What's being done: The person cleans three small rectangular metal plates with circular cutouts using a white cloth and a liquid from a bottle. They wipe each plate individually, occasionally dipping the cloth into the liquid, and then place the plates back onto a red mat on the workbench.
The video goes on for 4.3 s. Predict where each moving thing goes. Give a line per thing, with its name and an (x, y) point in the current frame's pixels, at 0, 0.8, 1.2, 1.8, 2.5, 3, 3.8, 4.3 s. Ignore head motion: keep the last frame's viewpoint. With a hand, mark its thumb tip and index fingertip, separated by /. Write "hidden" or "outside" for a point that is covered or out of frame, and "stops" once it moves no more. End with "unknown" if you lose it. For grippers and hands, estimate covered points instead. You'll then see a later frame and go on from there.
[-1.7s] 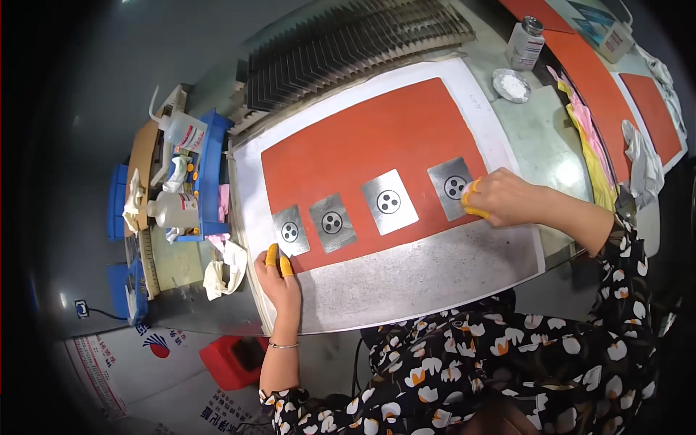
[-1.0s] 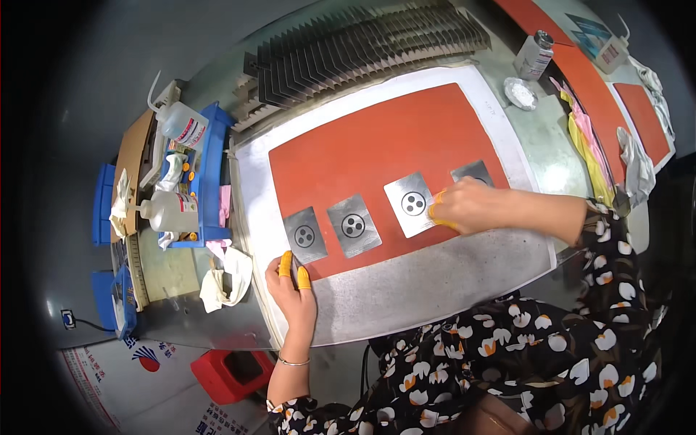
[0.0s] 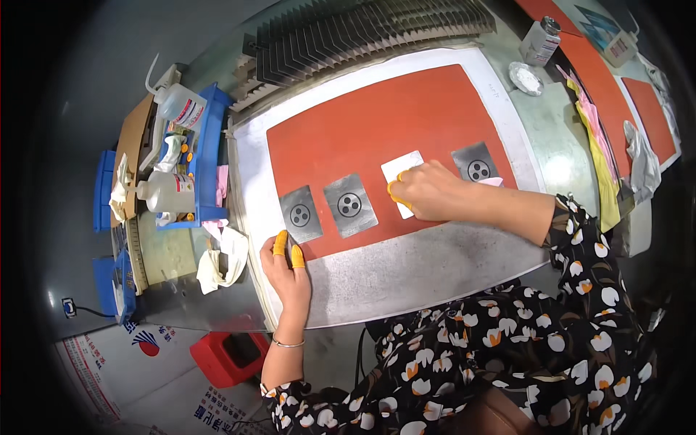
small pink cloth: (400, 194) hidden hidden hidden (491, 172) (575, 159) stops
white cloth with round pad: (642, 161) (642, 161) (642, 161) (642, 161) (642, 161) (642, 161) (589, 252) (446, 255)
left hand: (297, 250)/(284, 236) (296, 252)/(284, 239) (291, 252)/(284, 239) (293, 252)/(286, 236) (293, 255)/(269, 235) (367, 239)/(333, 198) (481, 194)/(468, 136) (432, 256)/(429, 202)
right hand: (412, 201)/(408, 198) (425, 166)/(426, 160) (403, 167)/(404, 162) (435, 189)/(438, 186) (480, 179)/(486, 168) (588, 115)/(590, 106) (598, 229)/(596, 204) (445, 205)/(419, 199)

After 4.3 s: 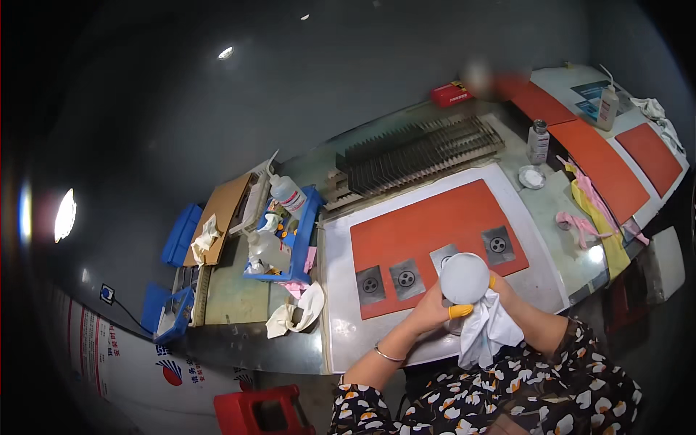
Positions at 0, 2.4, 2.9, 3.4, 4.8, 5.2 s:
white cloth with round pad: (478, 310) (309, 246) (303, 240) (345, 255) (527, 282) (498, 277)
translucent squeeze bottle: (264, 252) (274, 249) (272, 249) (257, 242) (256, 236) (256, 236)
left hand: (468, 310)/(467, 275) (291, 253)/(273, 255) (288, 257)/(273, 257) (280, 238)/(255, 234) (470, 284)/(473, 257) (419, 305)/(415, 277)
right hand: (476, 273)/(459, 272) (277, 198)/(265, 208) (267, 201)/(260, 202) (317, 191)/(305, 194) (493, 256)/(500, 242) (455, 253)/(465, 241)

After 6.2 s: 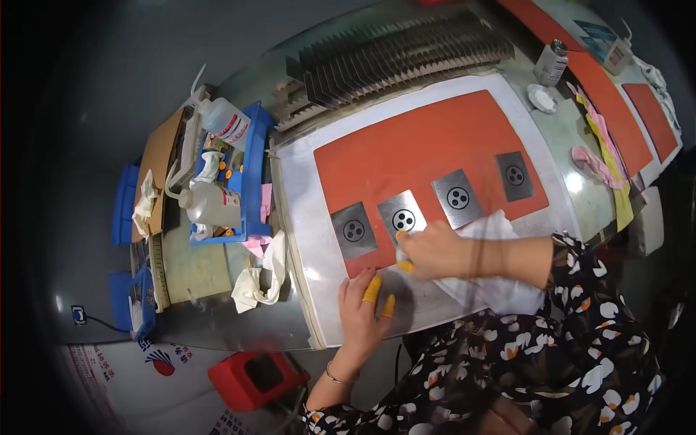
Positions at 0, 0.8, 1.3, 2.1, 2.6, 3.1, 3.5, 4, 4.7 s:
metal plate with circular cutouts: (514, 176) (514, 176) (514, 176) (514, 176) (517, 147) (547, 205) stops
metal plate with circular cutouts: (458, 198) (458, 198) (458, 198) (458, 198) (458, 198) (451, 149) (445, 165) (479, 187) (487, 229)
metal plate with circular cutouts: (403, 220) (403, 220) (403, 220) (403, 220) (403, 220) (403, 220) (403, 220) (403, 220) (394, 172)
red rubber mat: (424, 174) (424, 174) (429, 177) (430, 131) stops
white cloth with round pad: (487, 266) (541, 216) (576, 239) (589, 224) (592, 255) (589, 255) (589, 256) (592, 251) (591, 250)
left hand: (387, 299)/(379, 278) (359, 277)/(345, 267) (356, 280)/(341, 274) (481, 172)/(465, 103) (516, 165)/(516, 120) (465, 178)/(441, 119) (456, 180)/(437, 132) (494, 202)/(488, 154) (410, 192)/(383, 143)
right hand: (407, 264)/(408, 244) (496, 178)/(503, 163) (577, 186)/(561, 187) (583, 190)/(573, 184) (604, 215)/(596, 216) stops

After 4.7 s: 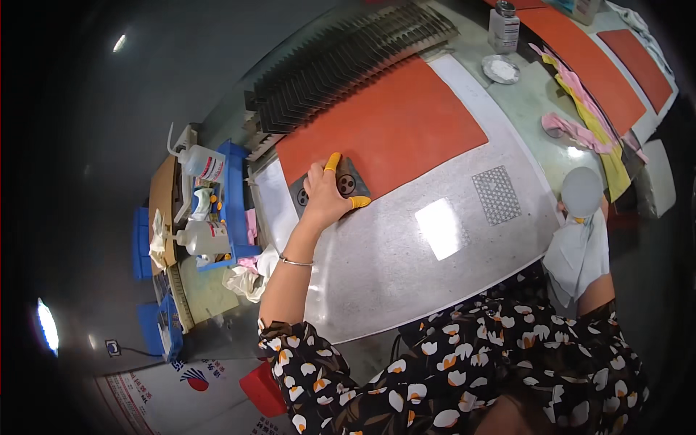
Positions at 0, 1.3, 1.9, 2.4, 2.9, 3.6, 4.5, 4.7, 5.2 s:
metal plate with circular cutouts: (348, 185) (402, 250) stops
metal plate with circular cutouts: (301, 197) (334, 265) (352, 271) stops
white cloth with round pad: (576, 232) (569, 236) (532, 216) (541, 240) (542, 252) (506, 300) (245, 214) stops
translucent squeeze bottle: (204, 237) (204, 237) (204, 237) (204, 237) (204, 237) (204, 237) (217, 226) (218, 232) (211, 226)
left hand: (367, 201)/(336, 159) (347, 284)/(308, 242) (495, 279)/(487, 244) (495, 288)/(490, 249) (465, 289)/(461, 260) (496, 306)/(472, 254) (240, 222)/(218, 228) (239, 231)/(225, 235) (237, 232)/(223, 232)
right hand: (587, 191)/(578, 194) (570, 178)/(562, 177) (476, 181)/(486, 168) (482, 208)/(499, 196) (493, 221)/(503, 207) (485, 261)/(474, 265) (195, 172)/(185, 181) (193, 185)/(184, 191) (190, 184)/(184, 192)

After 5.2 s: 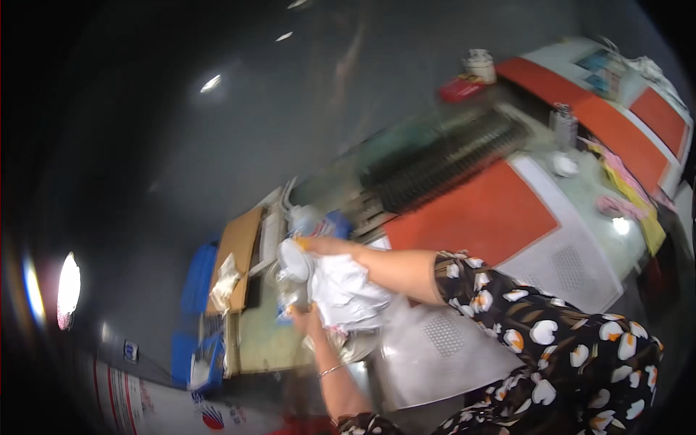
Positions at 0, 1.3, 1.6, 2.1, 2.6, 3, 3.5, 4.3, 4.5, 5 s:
white cloth with round pad: (339, 285) (631, 244) (638, 264) (596, 291) (565, 291) (575, 306) (537, 304) (550, 339) (510, 321) (518, 344)
long pink cloth: (617, 171) (609, 183) (613, 194) (612, 188) stops
left hand: (315, 303)/(300, 300) (600, 194)/(605, 187) (605, 188)/(609, 181) (546, 325)/(543, 298) (550, 332)/(539, 302) (533, 342)/(531, 313) (506, 349)/(498, 324) (470, 358)/(460, 335) (473, 360)/(462, 338) (460, 366)/(447, 348)
right hand: (293, 249)/(285, 254) (607, 209)/(612, 201) (626, 232)/(629, 225) (562, 268)/(568, 257) (526, 265)/(536, 254) (534, 285)/(545, 274) (497, 289)/(506, 275) (507, 337)/(518, 322) (453, 301)/(464, 287) (464, 335)/(477, 322)

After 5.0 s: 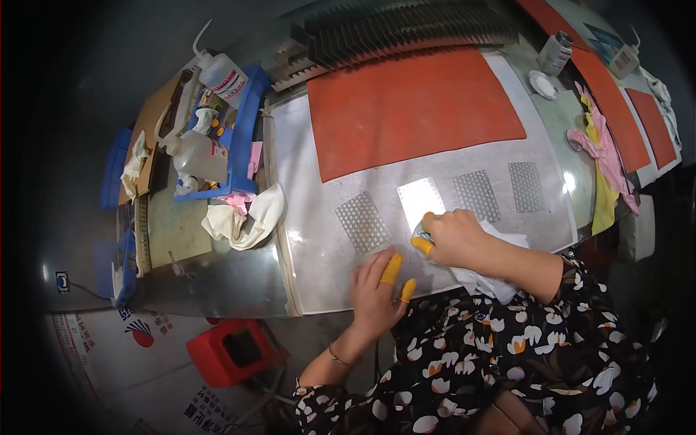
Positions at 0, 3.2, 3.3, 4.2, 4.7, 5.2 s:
metal plate with circular cutouts: (422, 206) (426, 217) (426, 219) (406, 208) stops
white cloth with round pad: (481, 272) (579, 253) stops
left hand: (408, 283)/(397, 257) (427, 247)/(417, 182) (428, 246)/(416, 184) (386, 259)/(361, 185) (373, 251)/(350, 197) (442, 265)/(440, 231)
right hand: (419, 245)/(435, 231) (581, 210)/(578, 210) (581, 210)/(577, 210) (585, 210)/(579, 210) (586, 207)/(581, 207) (568, 209)/(569, 203)

